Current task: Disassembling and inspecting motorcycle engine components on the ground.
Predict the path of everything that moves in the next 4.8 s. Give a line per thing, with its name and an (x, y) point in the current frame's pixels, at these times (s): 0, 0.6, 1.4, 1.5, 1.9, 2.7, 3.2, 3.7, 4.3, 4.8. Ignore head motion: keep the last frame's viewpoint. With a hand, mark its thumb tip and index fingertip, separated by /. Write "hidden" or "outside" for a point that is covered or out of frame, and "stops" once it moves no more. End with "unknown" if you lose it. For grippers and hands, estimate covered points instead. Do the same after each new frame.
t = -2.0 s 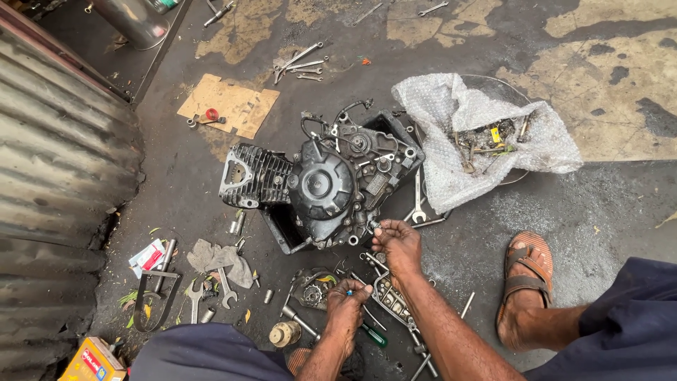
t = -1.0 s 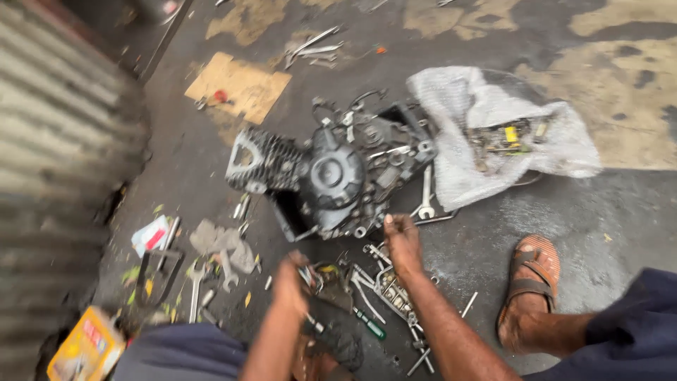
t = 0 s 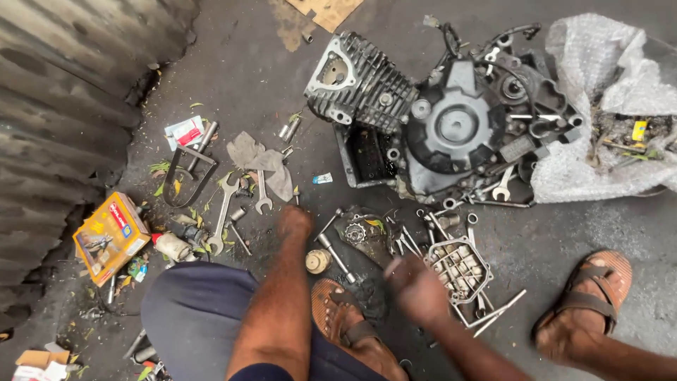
chrome socket: hidden hidden (423, 251) (432, 249) (478, 224) (483, 203) (486, 200) (473, 197) stops
left hand: (305, 213)/(298, 211) (316, 223)/(307, 215) (421, 262)/(427, 244) (426, 260)/(432, 243) (449, 262)/(442, 241) (447, 272)/(438, 257) (426, 283)/(409, 247) (398, 277)/(389, 247) (390, 274)/(384, 248) (392, 277)/(384, 250)
right hand: (396, 270)/(401, 266) (391, 311)/(395, 308) (444, 265)/(428, 249) (449, 260)/(436, 247) (471, 234)/(480, 227) (507, 204)/(486, 206) (500, 207)/(491, 209) (488, 192)/(465, 205) (475, 199)/(467, 196) (481, 195)/(469, 201)

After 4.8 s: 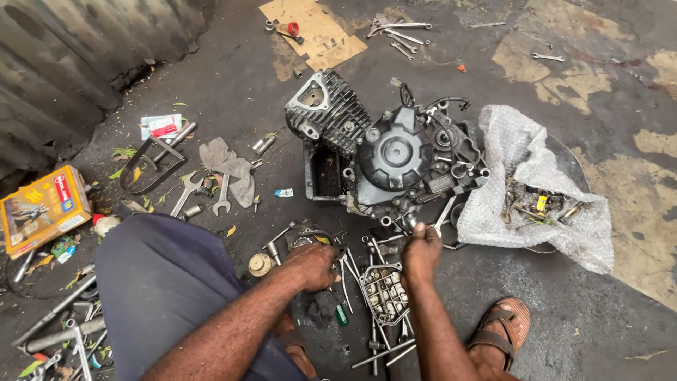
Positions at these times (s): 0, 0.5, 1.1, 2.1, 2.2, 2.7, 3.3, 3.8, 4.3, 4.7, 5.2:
left hand: (337, 280)/(334, 257) (338, 281)/(329, 260) (337, 278)/(330, 258) (313, 217)/(306, 215) (304, 204)/(299, 203) (307, 208)/(301, 206) (308, 213)/(300, 209) (312, 215)/(303, 211) stops
right hand: (420, 222)/(411, 227) (417, 225)/(415, 222) (418, 222)/(415, 221) (431, 225)/(421, 232) (427, 229)/(426, 232) (425, 227)/(420, 228) (428, 224)/(407, 233) (427, 215)/(402, 224) (417, 217)/(401, 228) (418, 217)/(397, 228) (413, 216)/(411, 218)

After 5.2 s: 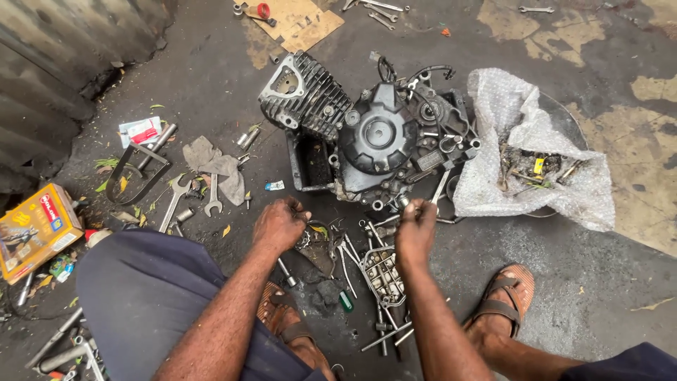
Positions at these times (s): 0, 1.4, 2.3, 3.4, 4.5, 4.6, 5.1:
ribbed metal valve cover: (383, 276) (383, 276) (383, 276) (404, 269) (473, 251) stops
chrome socket extension bar: (286, 272) (286, 272) (309, 254) hidden hidden hidden hidden
sliding T-handle bar: hidden hidden hidden (387, 293) (387, 293) (387, 293) (392, 322)
left hand: (309, 217)/(300, 211) (271, 232)/(267, 227) (284, 219)/(270, 220) (348, 312)/(351, 308) (386, 317)/(377, 317) (383, 316)/(378, 316) (386, 324)/(381, 321)
right hand: (413, 202)/(411, 204) (413, 240)/(407, 241) (311, 274)/(317, 266) (430, 262)/(430, 254) (445, 287)/(437, 279) (442, 274)/(431, 267) (446, 270)/(432, 250)

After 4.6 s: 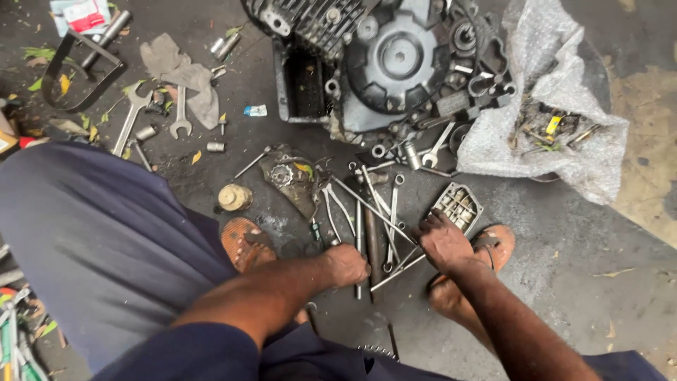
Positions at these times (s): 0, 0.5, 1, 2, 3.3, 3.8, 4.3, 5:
chrome socket: (411, 157) (411, 157) (411, 157) (411, 157) (405, 171) (414, 167) (410, 168) (416, 176)
sliding T-handle bar: (359, 246) (365, 295) (398, 224) (408, 246) (492, 265) (458, 293) (491, 271) (483, 284)
left hand: (355, 275)/(350, 273) (358, 285)/(352, 280) (406, 241)/(402, 205) (385, 202)/(390, 208) (424, 239)/(427, 223) (433, 287)/(422, 279) (438, 280)/(419, 279) (447, 265)/(431, 276)
right hand: (424, 240)/(413, 231) (430, 238)/(419, 214) (382, 245)/(386, 227) (413, 255)/(420, 240) (453, 238)/(465, 230) (454, 268)/(484, 238) (470, 235)/(450, 233) (453, 243)/(464, 234)

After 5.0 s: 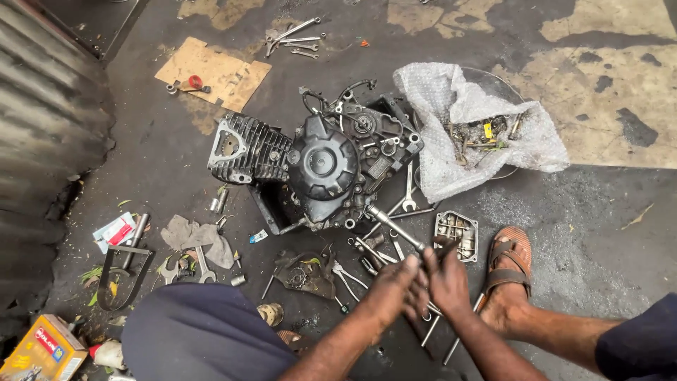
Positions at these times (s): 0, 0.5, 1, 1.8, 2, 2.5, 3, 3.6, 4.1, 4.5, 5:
chrome socket: (377, 213) (368, 213) (375, 211) (376, 213) (376, 216) (381, 216) (380, 212) (374, 210) (385, 223) (368, 272) (377, 306)
chrome socket extension bar: (403, 233) (397, 239) (407, 233) (408, 239) (407, 242) (406, 241) (397, 224) (389, 222) (406, 246) (388, 289) (390, 334)
sliding T-handle bar: (432, 262) (417, 270) (432, 253) (430, 258) (422, 270) (427, 279) (437, 271) (448, 259) (415, 304) (390, 322) (370, 348)
left hand: (419, 266)/(417, 283) (417, 282)/(417, 286) (423, 293)/(416, 295) (419, 296)/(420, 308) (421, 292)/(424, 308) (420, 296)/(407, 252) (464, 276)/(447, 250) (459, 274)/(439, 259) (325, 278)/(313, 259) (341, 343)/(351, 323) (344, 321)/(339, 312)
right hand: (429, 249)/(435, 239) (427, 267)/(440, 236) (444, 247)/(436, 254) (445, 243)/(445, 247) (430, 265)/(447, 236) (412, 267)/(416, 255) (437, 248)/(424, 246) (427, 257)/(415, 253) (406, 268)/(417, 267) (404, 314)/(407, 299) (412, 294)/(417, 281)

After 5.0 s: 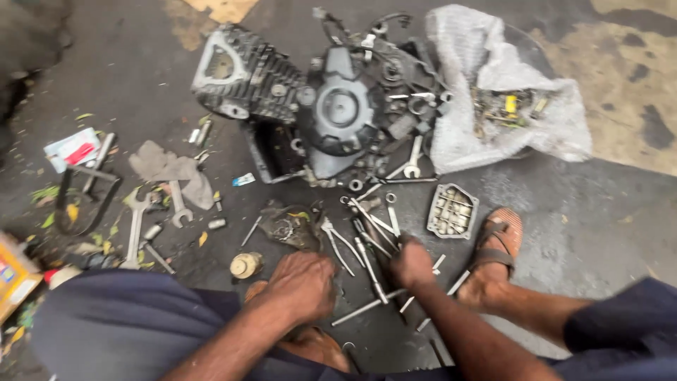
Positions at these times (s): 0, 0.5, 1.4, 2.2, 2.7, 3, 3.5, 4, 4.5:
long T-handle socket wrench: (379, 225) (383, 238) (394, 268) (428, 146) (421, 133) (400, 141) (411, 171) (401, 164) (385, 169)
left hand: (326, 291)/(321, 281) (329, 264)/(346, 233) (295, 215)/(280, 220) (278, 210)/(259, 178) (298, 204)/(276, 200) (300, 201)/(278, 205) (305, 203)/(281, 208) (301, 201)/(284, 204) (304, 202)/(279, 201)
right hand: (392, 264)/(398, 252) (371, 268)/(363, 254) (477, 336)/(453, 286) (485, 169)/(466, 150) (427, 130)/(464, 124) (414, 118)/(439, 111) (504, 215)/(446, 185) (469, 183)/(422, 167) (414, 192)/(401, 164)

